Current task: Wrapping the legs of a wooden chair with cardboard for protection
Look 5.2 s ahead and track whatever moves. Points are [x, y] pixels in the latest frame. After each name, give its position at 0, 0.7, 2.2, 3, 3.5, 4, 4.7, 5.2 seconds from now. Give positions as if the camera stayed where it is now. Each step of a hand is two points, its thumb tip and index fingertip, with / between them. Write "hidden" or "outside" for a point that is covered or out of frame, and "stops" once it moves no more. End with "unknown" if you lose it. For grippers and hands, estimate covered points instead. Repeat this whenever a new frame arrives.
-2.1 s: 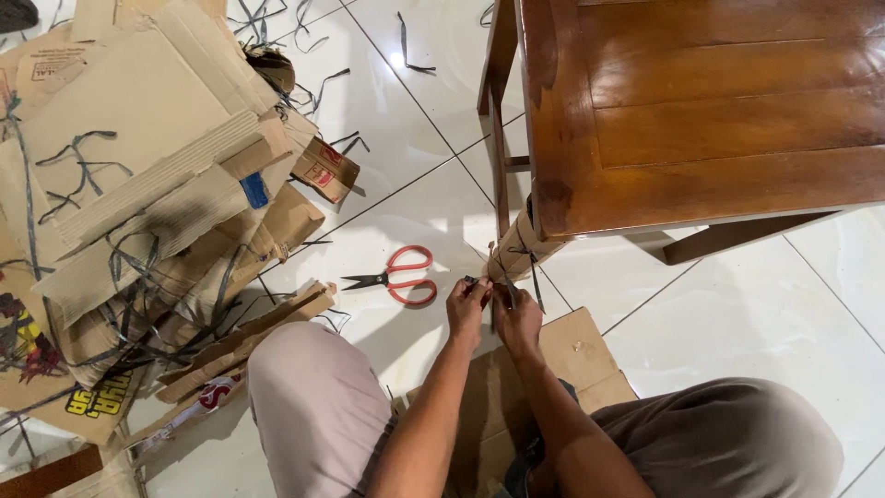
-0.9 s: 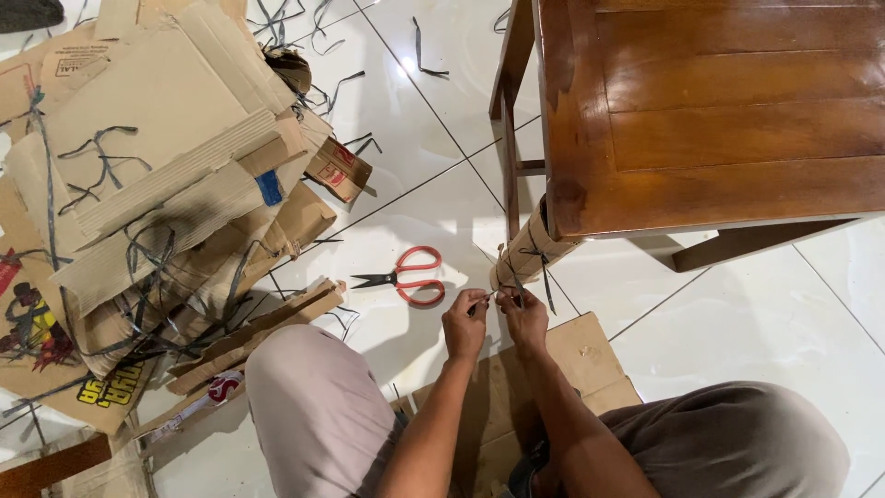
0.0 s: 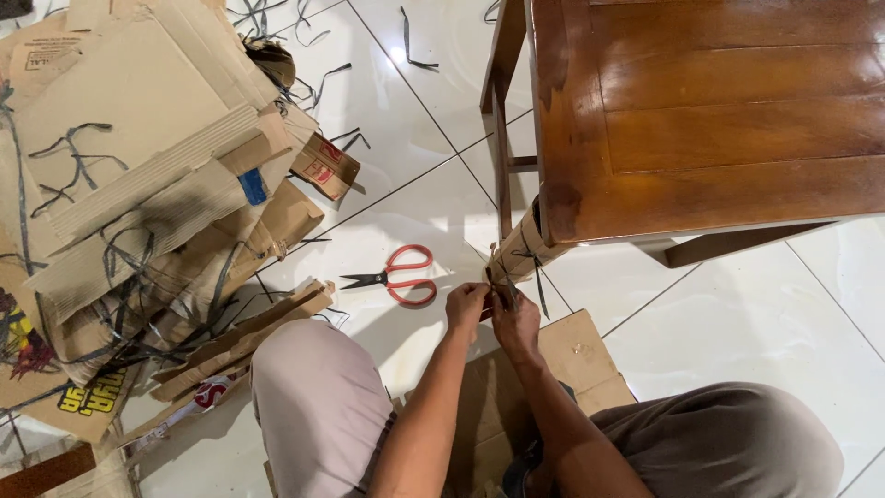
wooden chair: [709, 118] [709, 118] [709, 118] [709, 118] [709, 118] [709, 118] [709, 118] [722, 98]
black tying string: [494, 282] [490, 280] [492, 284] [494, 288] [496, 287] [498, 281] [530, 309] [530, 309]
left hand: [489, 284]/[490, 289] [483, 287]/[487, 294] [486, 290]/[487, 289] [477, 285]/[480, 283] [476, 276]/[479, 275] [477, 271]/[480, 270] [492, 244]/[494, 240] [512, 209]/[524, 205]
right hand: [491, 296]/[495, 298] [490, 295]/[492, 290] [494, 295]/[492, 293] [498, 295]/[499, 293] [499, 301]/[499, 296] [492, 305]/[489, 313] [537, 294]/[529, 299] [638, 236]/[622, 248]

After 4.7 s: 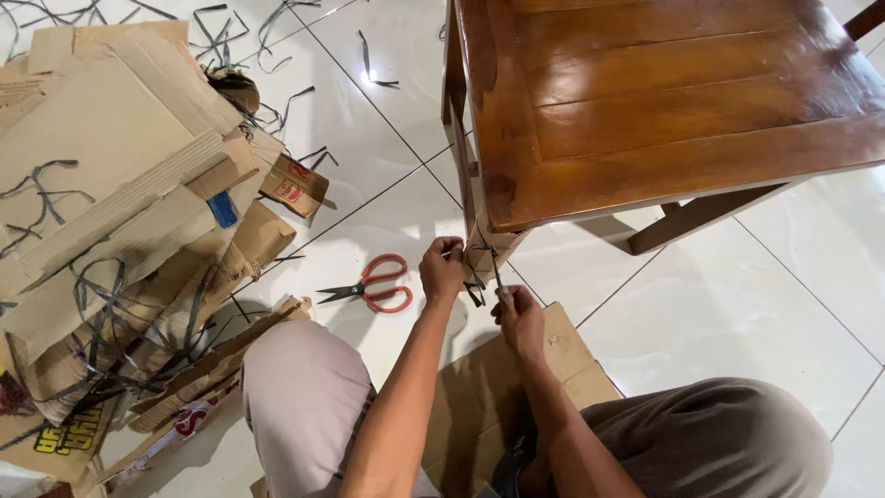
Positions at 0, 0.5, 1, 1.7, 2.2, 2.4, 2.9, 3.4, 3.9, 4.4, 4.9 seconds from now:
wooden chair: [657, 100] [646, 96] [634, 81] [642, 90] [649, 88] [657, 85] [658, 83] [669, 84] [672, 79] [675, 78] [651, 78]
left hand: [458, 248]/[461, 244] [463, 212]/[474, 208] [494, 227]/[505, 203] [554, 250]/[517, 213] [547, 255]/[515, 213] [543, 250]/[523, 209] [548, 255]/[528, 225] [544, 284]/[526, 236] [530, 291]/[495, 236] [521, 302]/[485, 248] [532, 310]/[495, 254]
right hand: [503, 291]/[496, 297] [575, 226]/[564, 239] [645, 213]/[621, 214] [690, 207]/[659, 205] [697, 200]/[667, 202] [703, 201]/[666, 202] [708, 192]/[666, 200] [717, 225]/[670, 207] [594, 250]/[610, 219] [607, 230]/[592, 211] [597, 237]/[595, 222]

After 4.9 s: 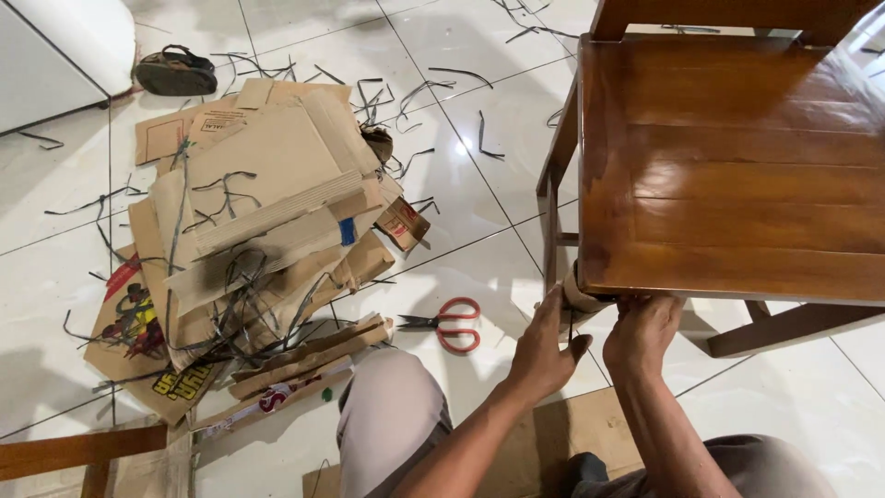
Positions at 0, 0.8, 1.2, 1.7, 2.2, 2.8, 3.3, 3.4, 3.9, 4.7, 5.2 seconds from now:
wooden chair: [733, 159] [756, 158] [766, 162] [753, 157] [727, 169] [713, 165] [695, 145] [686, 134] [626, 113] [635, 116] [654, 119]
left hand: [589, 338]/[563, 284] [602, 348]/[596, 314] [595, 344]/[599, 310] [548, 216]/[551, 200] [561, 113]/[556, 73] [560, 62]/[568, 76] [547, 107]/[542, 100] [537, 114]/[540, 100] [490, 163]/[485, 144] [505, 193]/[493, 172] [510, 215]/[481, 179]
right hand: [660, 280]/[660, 268] [709, 286]/[672, 292] [712, 278]/[688, 284] [704, 287]/[681, 282] [758, 257]/[735, 256] [773, 301]/[754, 298] [771, 306]/[750, 304] [766, 307]/[746, 304] [775, 311]/[752, 309] [803, 273]/[773, 271] [796, 287]/[789, 264]

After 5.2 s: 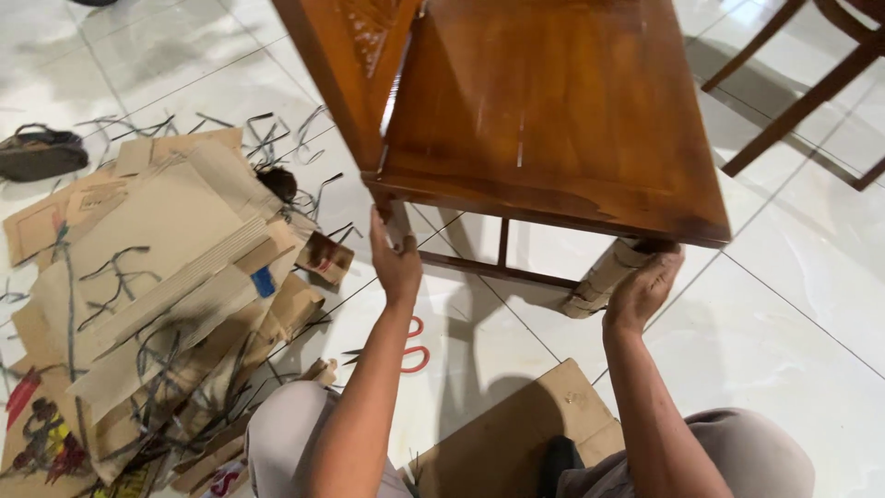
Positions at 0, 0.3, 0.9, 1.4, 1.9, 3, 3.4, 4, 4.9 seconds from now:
wooden chair: [519, 111] [533, 118] [514, 129] stops
folded cardboard strip: [297, 387] [297, 387] [297, 387] [297, 387] [207, 429] [230, 432] [213, 429] [265, 387] [480, 377]
left hand: [410, 233]/[371, 204] [407, 256]/[388, 232] [406, 330]/[405, 326] [343, 394]/[339, 387] [284, 414]/[264, 398] [270, 438]/[272, 422] [246, 421]/[241, 415] [304, 367]/[308, 357] [462, 343]/[466, 341]
right hand: [671, 247]/[665, 224] [639, 265]/[664, 256] [457, 328]/[457, 319] [399, 421]/[402, 410] [388, 438]/[394, 428] [398, 432]/[403, 421] [396, 432]/[400, 422] [374, 402]/[374, 395] [492, 368]/[499, 350]

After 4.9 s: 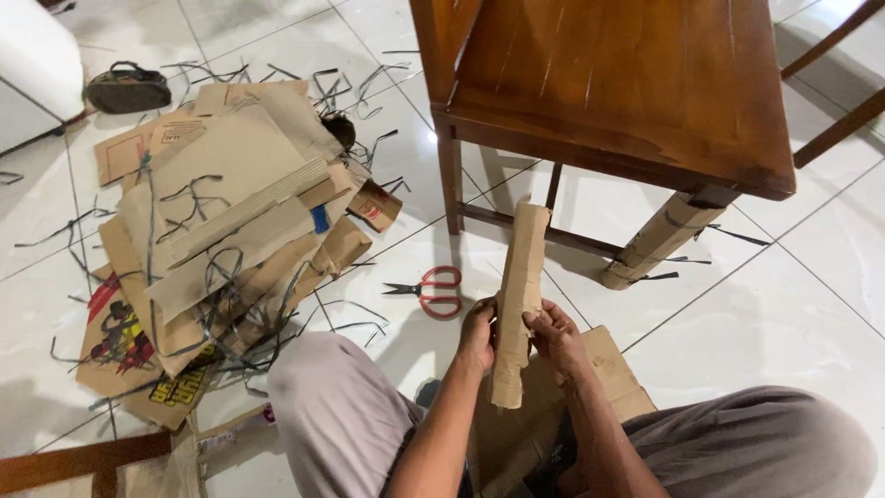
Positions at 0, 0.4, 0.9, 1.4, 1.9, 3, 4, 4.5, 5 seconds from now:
folded cardboard strip: [520, 304] [541, 289] [527, 259] [532, 229] [537, 219] stops
left hand: [496, 299]/[500, 298] [517, 287]/[516, 282] [514, 269]/[521, 269] [516, 228]/[530, 233] [519, 215]/[527, 205] [505, 235]/[515, 218] [508, 242]/[507, 218] [503, 229]/[515, 215] [476, 245]/[479, 243]
right hand: [526, 315]/[534, 301] [543, 313]/[548, 313] [563, 273]/[572, 267] [559, 272]/[565, 250] [565, 254]/[569, 246] [567, 258]/[565, 239] [577, 256]/[586, 250] [573, 260]/[579, 248] [573, 259]/[577, 256]

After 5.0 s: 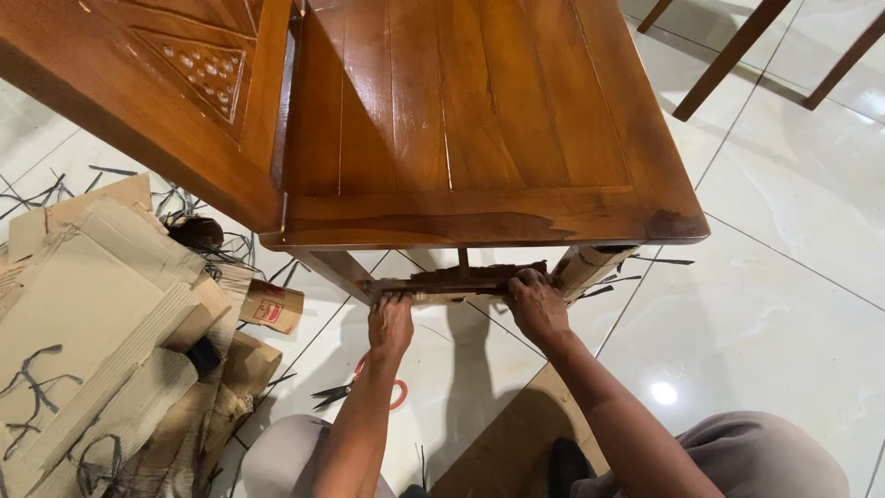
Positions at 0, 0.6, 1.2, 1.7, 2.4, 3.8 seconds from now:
left hand: [405, 308]/[408, 302] [399, 296]/[397, 290] [444, 294]/[434, 271] [436, 292]/[436, 280] [436, 290]/[438, 279] [453, 308]/[445, 287]
right hand: [509, 300]/[512, 295] [509, 290]/[513, 287] [497, 292]/[496, 281] [504, 301]/[497, 269] [507, 301]/[507, 285] [500, 294]/[505, 283]

